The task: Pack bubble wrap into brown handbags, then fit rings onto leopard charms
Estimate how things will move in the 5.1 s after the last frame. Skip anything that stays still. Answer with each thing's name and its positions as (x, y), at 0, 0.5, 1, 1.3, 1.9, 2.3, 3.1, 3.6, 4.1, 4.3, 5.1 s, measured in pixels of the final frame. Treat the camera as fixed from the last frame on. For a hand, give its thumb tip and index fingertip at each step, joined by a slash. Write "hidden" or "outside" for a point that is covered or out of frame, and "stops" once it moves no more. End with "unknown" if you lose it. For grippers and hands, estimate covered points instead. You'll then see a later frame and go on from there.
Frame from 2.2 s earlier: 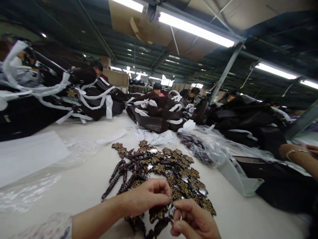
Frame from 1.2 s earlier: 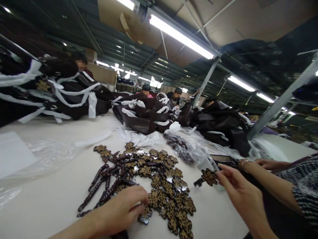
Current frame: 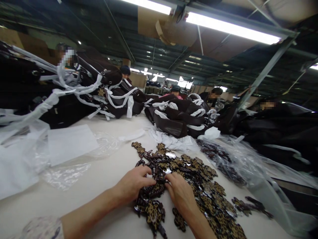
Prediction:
leopard charm with ring and brown strap: hidden hidden hidden hidden (175, 189) (179, 192) (260, 220) stops
left hand: (145, 182)/(155, 186) (146, 164)/(148, 169) (142, 182)/(153, 181) (146, 187)/(154, 183) (156, 186)/(153, 186) (183, 177)/(181, 164) (141, 181)/(149, 185) (126, 192)/(130, 196) (122, 183)/(128, 185) (126, 184)/(133, 192) (177, 187)/(173, 184)
right hand: (170, 182)/(165, 182) (183, 173)/(178, 175) (171, 176)/(169, 177) (171, 179)/(170, 178) (176, 176)/(173, 177) (180, 172)/(177, 170) (194, 214)/(185, 206) (164, 215)/(158, 217) (168, 195)/(163, 199) (183, 182)/(177, 184) (173, 182)/(175, 187)

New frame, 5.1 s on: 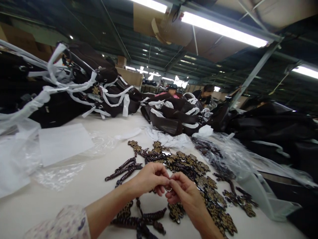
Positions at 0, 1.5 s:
silver key ring: (168, 187) (177, 192)
left hand: (172, 182)/(168, 180) (176, 189)/(174, 193)
right hand: (169, 178)/(170, 183) (178, 194)/(174, 198)

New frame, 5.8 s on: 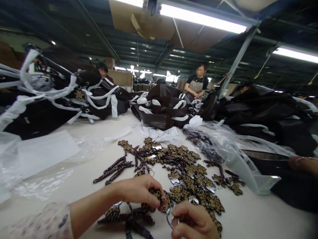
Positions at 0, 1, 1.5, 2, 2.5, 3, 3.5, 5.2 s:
silver key ring: (172, 217) (163, 207) hidden hidden (164, 217) (163, 218) (174, 211) hidden
leopard bear charm: (157, 198) (151, 205) hidden hidden hidden hidden hidden hidden
brown braided strap: hidden hidden (140, 212) (161, 210) (159, 218) (158, 224) (168, 219) hidden
left hand: (159, 209)/(166, 208) (148, 213)/(163, 202) (141, 200)/(139, 206) (156, 211)/(165, 213) (151, 211)/(163, 221) (154, 216)/(160, 223) (158, 224)/(167, 228) unknown
right hand: (170, 235)/(170, 225) (164, 216)/(165, 213) unknown

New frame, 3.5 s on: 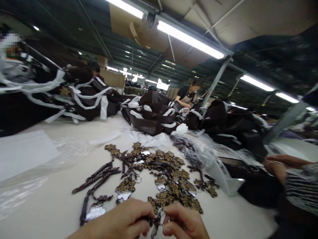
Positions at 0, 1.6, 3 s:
silver key ring: hidden (142, 183) (146, 210)
right hand: (166, 228)/(162, 221) (144, 180)/(143, 187) (144, 220)/(145, 205)

